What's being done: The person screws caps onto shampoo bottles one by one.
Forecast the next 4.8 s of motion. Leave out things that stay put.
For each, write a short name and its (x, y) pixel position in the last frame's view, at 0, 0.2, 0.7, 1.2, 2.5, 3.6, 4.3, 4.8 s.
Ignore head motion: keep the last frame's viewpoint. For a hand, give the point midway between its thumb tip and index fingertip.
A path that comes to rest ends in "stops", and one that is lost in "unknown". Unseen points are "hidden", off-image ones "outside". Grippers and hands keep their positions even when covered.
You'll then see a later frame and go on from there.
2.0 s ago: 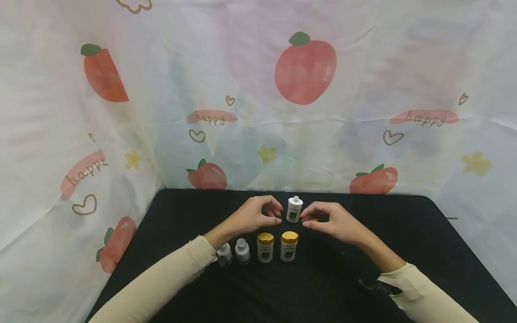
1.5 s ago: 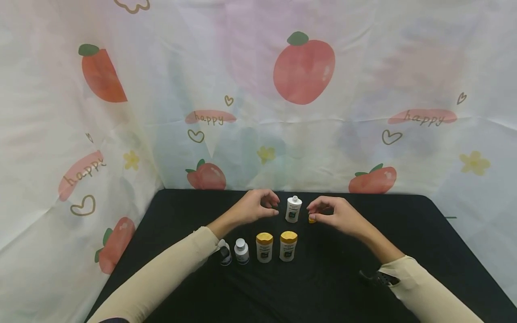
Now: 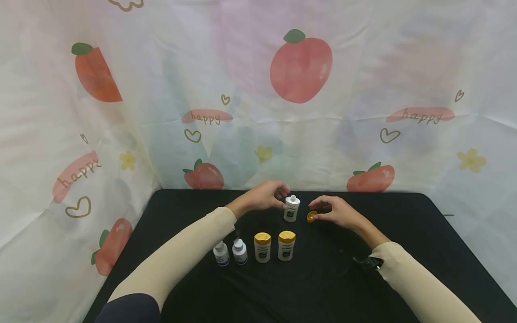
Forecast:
white shampoo bottle: (292, 209) (292, 209) (292, 209) (291, 209) (289, 200) (277, 193) (268, 191) (266, 193)
gold bottle cap: (312, 217) (312, 217) (312, 216) (312, 216) (311, 213) (309, 205) (307, 203) (305, 200)
left hand: (297, 199) (299, 199) (301, 201) (302, 204) (299, 195) (285, 188) (278, 184) (276, 185)
right hand: (321, 211) (321, 212) (321, 213) (320, 214) (317, 214) (316, 206) (315, 202) (313, 201)

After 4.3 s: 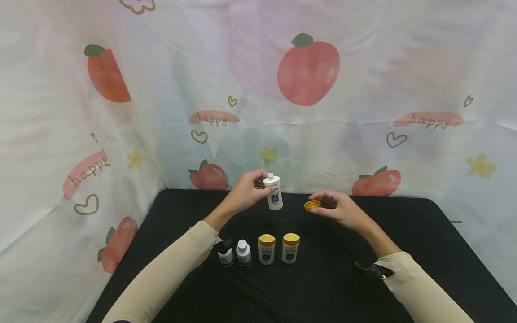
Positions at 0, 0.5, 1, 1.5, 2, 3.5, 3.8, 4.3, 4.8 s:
white shampoo bottle: (273, 193) (271, 195) (269, 196) (272, 201) (277, 207) (285, 214) (284, 214) (286, 212) (286, 210)
gold bottle cap: (313, 205) (310, 203) (309, 200) (307, 196) (305, 193) (295, 186) (292, 187) stops
left hand: (283, 186) (281, 187) (280, 188) (283, 192) (289, 198) (295, 205) (296, 204) stops
right hand: (320, 205) (318, 203) (318, 201) (315, 197) (314, 194) (303, 188) (300, 188) (297, 192) (296, 191)

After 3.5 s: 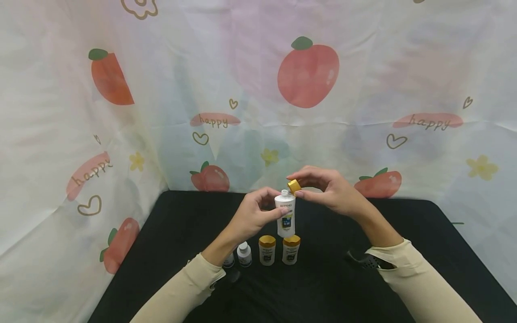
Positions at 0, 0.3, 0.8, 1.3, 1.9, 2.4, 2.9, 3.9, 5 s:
gold bottle cap: (295, 187) (292, 188) (289, 190) stops

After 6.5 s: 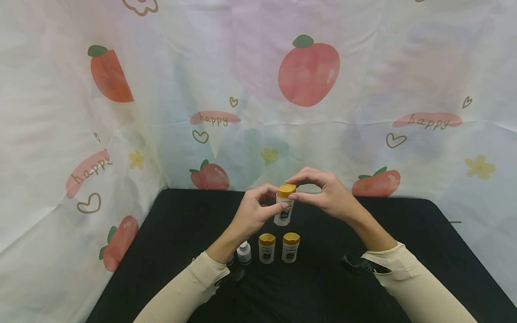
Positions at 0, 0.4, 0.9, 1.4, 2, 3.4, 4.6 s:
left hand: (296, 200) (297, 201) (294, 199) (296, 200) (297, 200) (300, 211) (298, 209)

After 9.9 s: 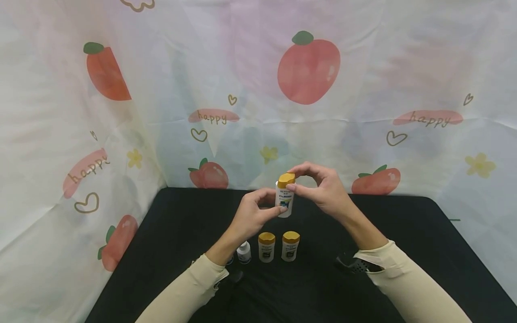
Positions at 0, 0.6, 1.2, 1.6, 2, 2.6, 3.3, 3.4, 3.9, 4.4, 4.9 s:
white shampoo bottle: (284, 198) (283, 199) (284, 199) (285, 200) (285, 199) (290, 200) (298, 203) (298, 203) (302, 204) (307, 210) (310, 214)
gold bottle cap: (287, 179) (286, 180) (286, 179) (287, 180) (288, 179) (292, 180) (301, 182) (301, 182) (306, 186) (308, 192) (311, 197)
left hand: (293, 202) (293, 202) (294, 202) (294, 203) (294, 202) (300, 203) (307, 205) (308, 205) (311, 206) (314, 202) (317, 208)
right hand: (298, 181) (297, 181) (296, 181) (295, 181) (297, 180) (302, 182) (310, 184) (311, 184) (316, 188) (318, 194) (321, 199)

